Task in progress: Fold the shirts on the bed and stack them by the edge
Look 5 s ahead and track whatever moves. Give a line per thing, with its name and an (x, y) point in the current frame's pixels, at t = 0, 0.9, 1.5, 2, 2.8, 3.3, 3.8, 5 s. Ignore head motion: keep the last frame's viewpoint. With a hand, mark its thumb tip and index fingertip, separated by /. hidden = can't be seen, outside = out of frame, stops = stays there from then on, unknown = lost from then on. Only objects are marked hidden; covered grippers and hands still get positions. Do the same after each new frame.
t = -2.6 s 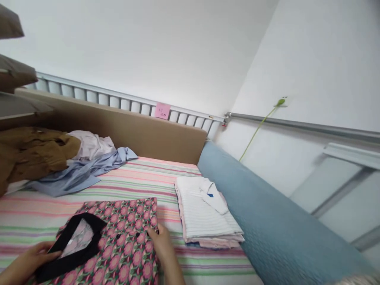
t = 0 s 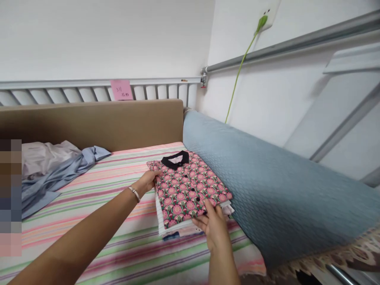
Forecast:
left hand: (164, 172)/(161, 172) (156, 165)/(147, 161) (169, 165)/(165, 161) (171, 203)/(166, 190) (162, 159)/(163, 163) (162, 167)/(156, 170) (158, 159)/(159, 162) (162, 165)/(157, 163)

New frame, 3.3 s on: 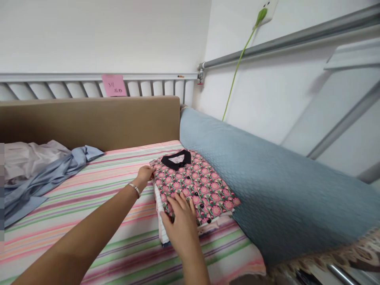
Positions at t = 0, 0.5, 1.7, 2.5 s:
left hand: (159, 167)/(153, 170) (156, 159)/(157, 162) (160, 165)/(154, 163) (194, 196)/(193, 181)
right hand: (167, 210)/(168, 197) (187, 235)/(174, 204) (179, 220)/(170, 214) (183, 210)/(185, 202)

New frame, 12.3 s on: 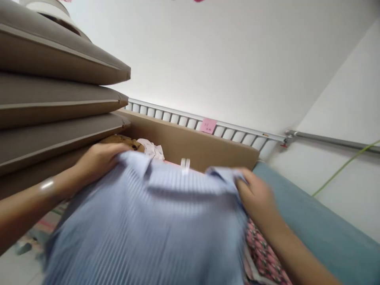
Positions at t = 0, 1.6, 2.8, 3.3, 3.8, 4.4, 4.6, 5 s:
light blue striped shirt: (157, 230) (166, 201) (165, 238) (164, 236) (165, 232) (165, 219) (165, 219) (165, 212)
left hand: (119, 157)/(128, 152) (132, 219)/(132, 206) (111, 266)/(115, 258) (115, 232)/(113, 240) (114, 243)/(111, 247) (157, 216)/(158, 204) (151, 206)/(150, 197) (152, 207)/(150, 200)
right hand: (225, 155)/(223, 151) (198, 235)/(200, 222) outside (212, 277)/(209, 283) unknown

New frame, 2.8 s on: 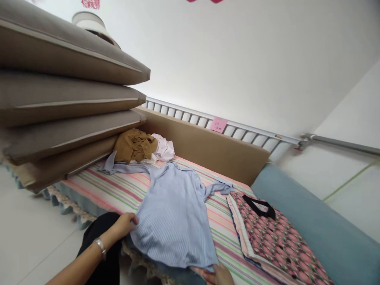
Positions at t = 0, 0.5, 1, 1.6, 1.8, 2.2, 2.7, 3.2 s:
light blue striped shirt: (175, 214) (174, 213) (175, 210) (175, 202) (175, 202) (174, 197) (176, 186) (177, 187)
left hand: (133, 227)/(136, 222) (136, 204)/(134, 210) (134, 213)/(133, 215) (168, 198)/(169, 190) (163, 191)/(161, 184) (163, 191)/(162, 186) (163, 188)/(162, 184) (160, 187)/(162, 185)
right hand: (211, 261)/(211, 259) (212, 247)/(210, 252) unknown

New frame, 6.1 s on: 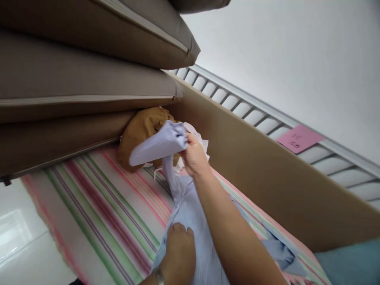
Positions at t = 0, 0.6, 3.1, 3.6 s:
light blue striped shirt: (199, 230) (221, 284) (223, 233) (228, 236)
right hand: (175, 140)/(175, 135) (252, 199)/(257, 198) (192, 173)/(195, 175) (199, 180)/(198, 178)

